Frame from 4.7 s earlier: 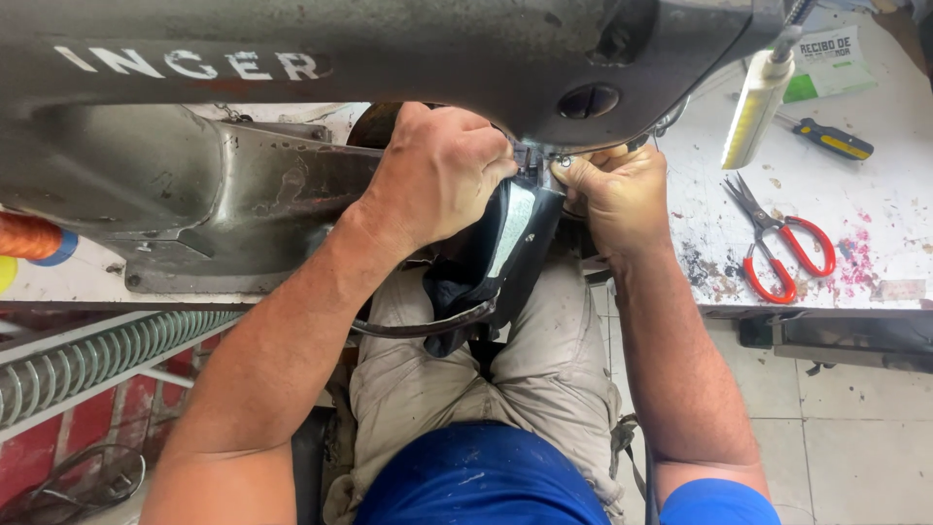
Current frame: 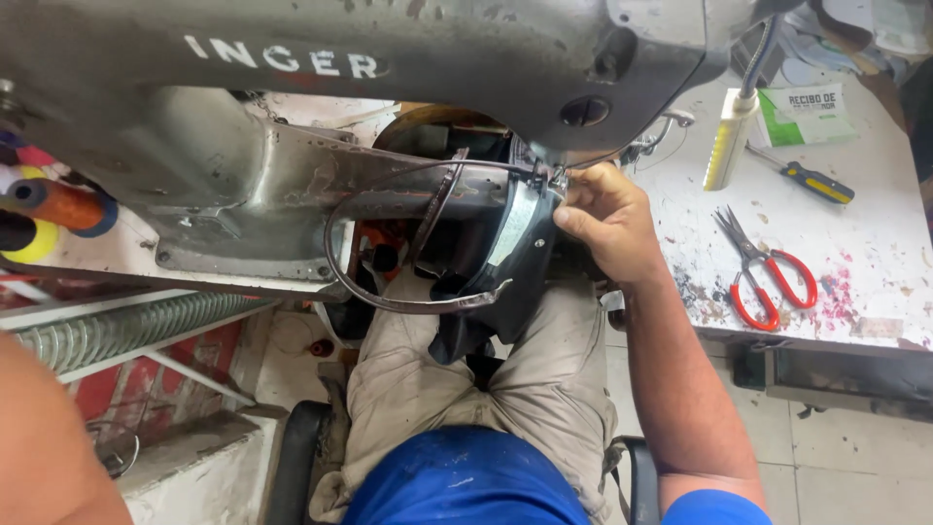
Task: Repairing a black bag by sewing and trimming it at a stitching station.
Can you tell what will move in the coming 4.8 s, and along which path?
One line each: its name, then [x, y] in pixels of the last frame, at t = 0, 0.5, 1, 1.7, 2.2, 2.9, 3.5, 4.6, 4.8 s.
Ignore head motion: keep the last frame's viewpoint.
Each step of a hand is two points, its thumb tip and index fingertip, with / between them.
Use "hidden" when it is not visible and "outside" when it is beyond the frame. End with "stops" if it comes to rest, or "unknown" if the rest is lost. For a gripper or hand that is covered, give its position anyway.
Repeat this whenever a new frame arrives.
black bag with brown handles: [499, 265] [500, 268] [494, 284] [516, 303] [506, 298] [515, 304] [512, 306] [467, 261] [457, 260]
red-handled scissors: [760, 270] [760, 270] [760, 270] [746, 270] [746, 267] [571, 330] [568, 325] [590, 299] [589, 302]
right hand: [558, 210]/[566, 174] [551, 213]/[557, 186] [557, 302]/[555, 291] [735, 299]/[744, 290] [753, 295]/[759, 277] [572, 351]/[591, 318] [564, 342]/[584, 315] [559, 329]/[599, 278] [566, 314]/[597, 282]

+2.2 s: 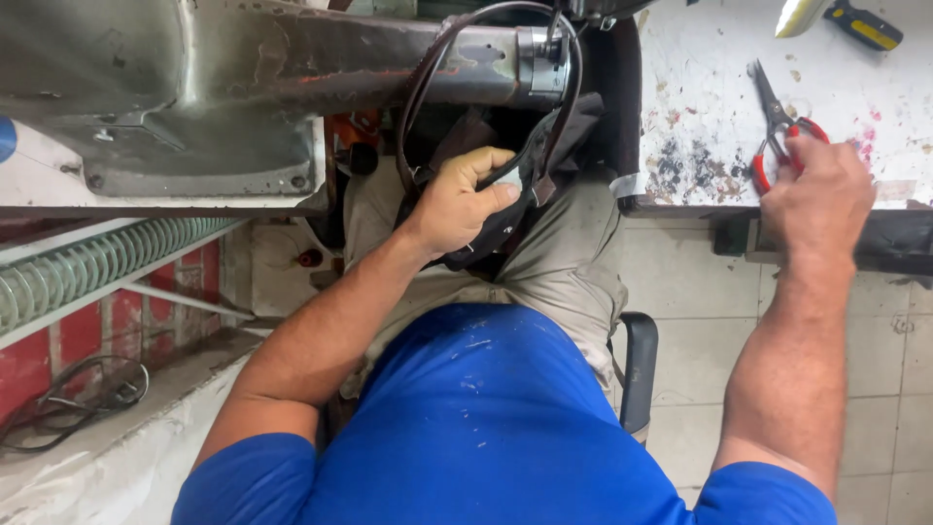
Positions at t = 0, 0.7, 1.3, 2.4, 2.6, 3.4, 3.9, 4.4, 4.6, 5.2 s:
black bag with brown handles: [518, 190] [527, 196] [526, 198] [477, 150] [467, 151] [534, 208] [545, 213] [532, 270] [537, 297] [542, 296]
red-handled scissors: [783, 131] [602, 223] [595, 217] [628, 186] [623, 189] [652, 171] [632, 241] [610, 296] [657, 327] [679, 361]
left hand: [517, 189]/[528, 171] [526, 195]/[530, 163] [519, 210]/[536, 165] [526, 164]/[525, 195] [517, 170]/[520, 199] [498, 167]/[471, 132] [532, 89]/[537, 63] [579, 166]/[572, 160] [584, 239]/[596, 218] [608, 394]/[623, 363]
right hand: [782, 163]/[791, 142] [594, 243]/[617, 205] [583, 234]/[607, 202] [584, 222]/[628, 158] [590, 203]/[624, 163] [616, 158]/[638, 142] [590, 232]/[610, 214] [580, 285]/[595, 270] [612, 320]/[633, 300] [644, 346]/[665, 328]

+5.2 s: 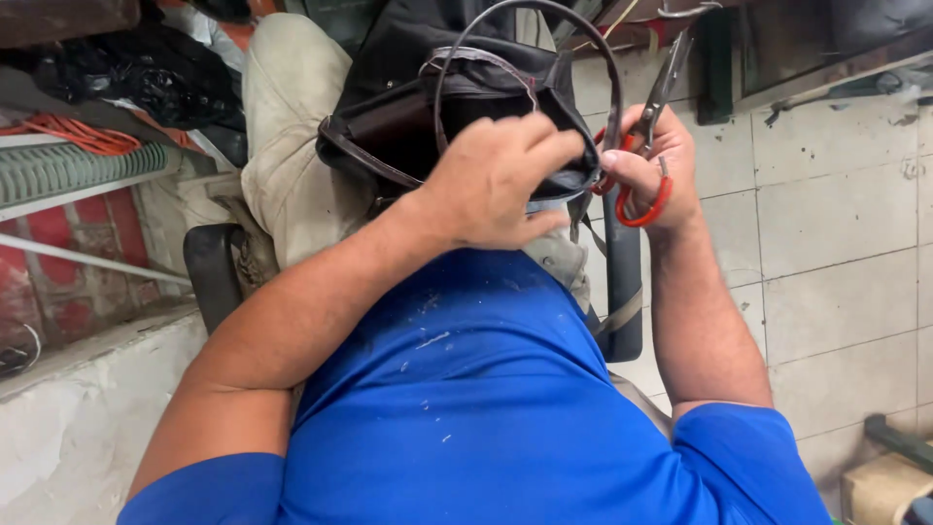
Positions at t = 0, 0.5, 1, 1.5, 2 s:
black bag with brown handles: [452, 102] [438, 109] [448, 60] [434, 92] [428, 96]
red-handled scissors: [644, 139] [612, 183] [615, 96] [605, 131] [596, 139]
left hand: [560, 210]/[566, 151] [523, 192]/[537, 147] [526, 183]/[488, 88] [530, 168]/[521, 108] [511, 140]/[510, 134]
right hand: [602, 151]/[626, 124] [566, 188]/[600, 160] [572, 119]/[583, 84] [565, 136]/[585, 114] [552, 151]/[574, 119]

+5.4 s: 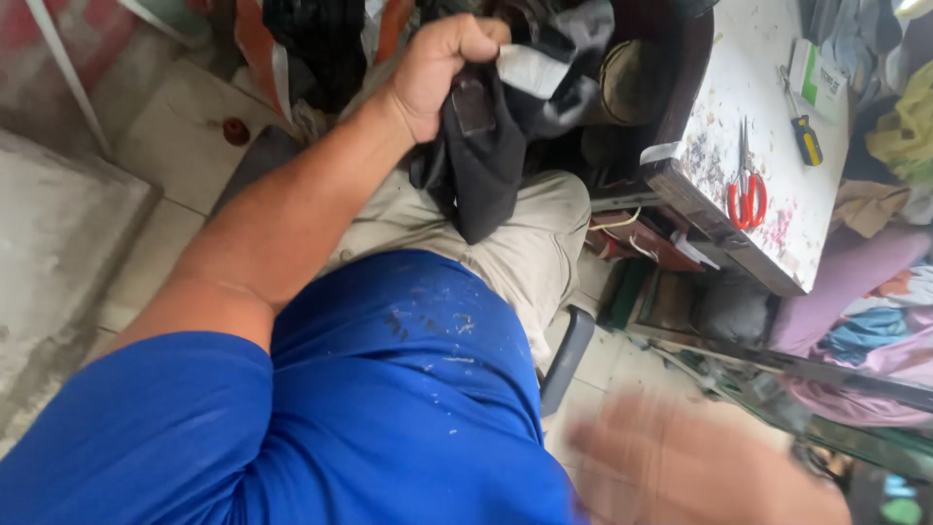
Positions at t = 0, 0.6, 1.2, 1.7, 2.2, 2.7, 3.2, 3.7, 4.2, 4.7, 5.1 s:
black bag with brown handles: [496, 124] [569, 155] [536, 209] [538, 220] [538, 232] [519, 225] [529, 227] [535, 233] [513, 240] [497, 236] [529, 216]
red-handled scissors: [746, 182] [746, 182] [746, 182] [746, 182] [717, 217] [733, 229] [661, 300] [749, 244] [839, 227] stops
left hand: [492, 55]/[474, 65] [581, 29]/outside [534, 140]/[515, 131] [581, 251]/[581, 225] [552, 233]/[544, 238] [545, 217]/[537, 223] [560, 225]/[550, 232] [553, 222]/[557, 215] [499, 291]/[483, 224] [492, 302]/[473, 249] [518, 275]/[514, 206]
right hand: [599, 441]/[581, 412] [687, 224]/[714, 180] [608, 253]/[641, 218] [582, 247]/[584, 230] [726, 228]/[722, 231] [710, 256]/[729, 231] [573, 306]/[607, 294] [710, 231]/[731, 245] [646, 203]/[650, 210] [531, 232]/[551, 212] [596, 199]/[641, 173]

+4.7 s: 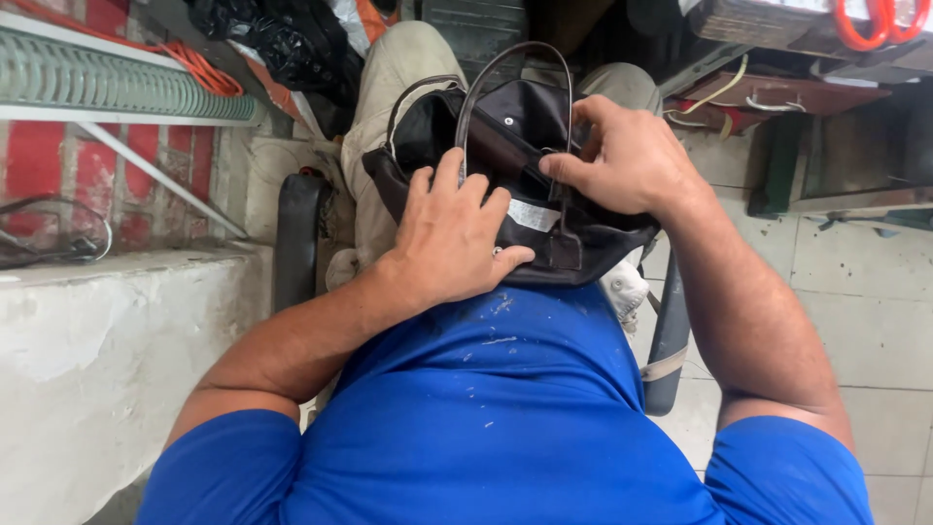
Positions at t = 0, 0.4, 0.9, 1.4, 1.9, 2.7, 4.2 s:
black bag with brown handles: [513, 182] [515, 154] [516, 63] [534, 122] [532, 121] [510, 146] [525, 147]
left hand: [533, 256]/[489, 208] [524, 227]/[492, 152] [478, 187]/[486, 155] [471, 153]/[481, 147] [586, 98]/[580, 8] [510, 201]/[516, 202] [562, 195]/[578, 154]
right hand: [548, 162]/[572, 124] [597, 92]/[637, 32] [649, 167]/[667, 123] [616, 275]/[604, 232] [641, 310]/[580, 272] [610, 174]/[633, 132] [638, 155]/[654, 134]

